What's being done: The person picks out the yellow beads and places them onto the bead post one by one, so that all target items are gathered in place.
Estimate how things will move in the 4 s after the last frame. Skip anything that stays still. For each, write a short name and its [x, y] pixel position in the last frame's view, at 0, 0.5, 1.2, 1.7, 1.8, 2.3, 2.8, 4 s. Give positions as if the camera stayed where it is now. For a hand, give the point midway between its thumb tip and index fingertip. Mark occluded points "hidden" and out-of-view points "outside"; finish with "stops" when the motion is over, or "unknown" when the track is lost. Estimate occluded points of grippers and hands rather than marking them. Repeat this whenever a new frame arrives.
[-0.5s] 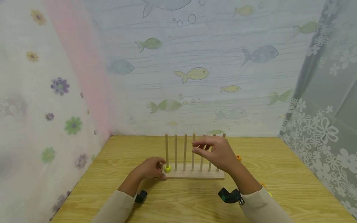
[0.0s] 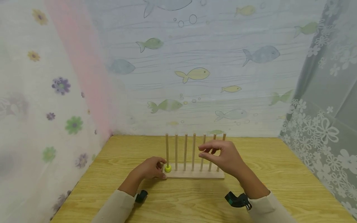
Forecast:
right hand: [198, 152] [205, 155] [219, 157] [230, 159] [231, 160] [236, 165] [239, 169] [239, 171]

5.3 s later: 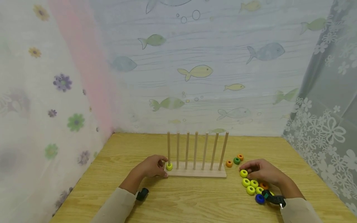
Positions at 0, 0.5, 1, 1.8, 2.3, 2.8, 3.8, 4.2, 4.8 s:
yellow bead: [244, 173] [243, 173] [243, 172] [243, 167] [242, 162] [242, 156] [238, 144] [234, 140] [232, 132]
right hand: [242, 172] [242, 172] [242, 172] [241, 169] [240, 163] [239, 158] [235, 144] [232, 141] [230, 134]

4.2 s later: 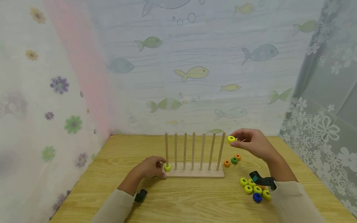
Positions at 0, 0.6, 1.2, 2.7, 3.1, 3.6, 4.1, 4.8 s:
yellow bead: [231, 139] [229, 132] [226, 129] [205, 127] [200, 127] [196, 126] [190, 128] [183, 126]
right hand: [229, 141] [227, 133] [224, 130] [204, 129] [198, 129] [194, 128] [188, 129] [181, 128]

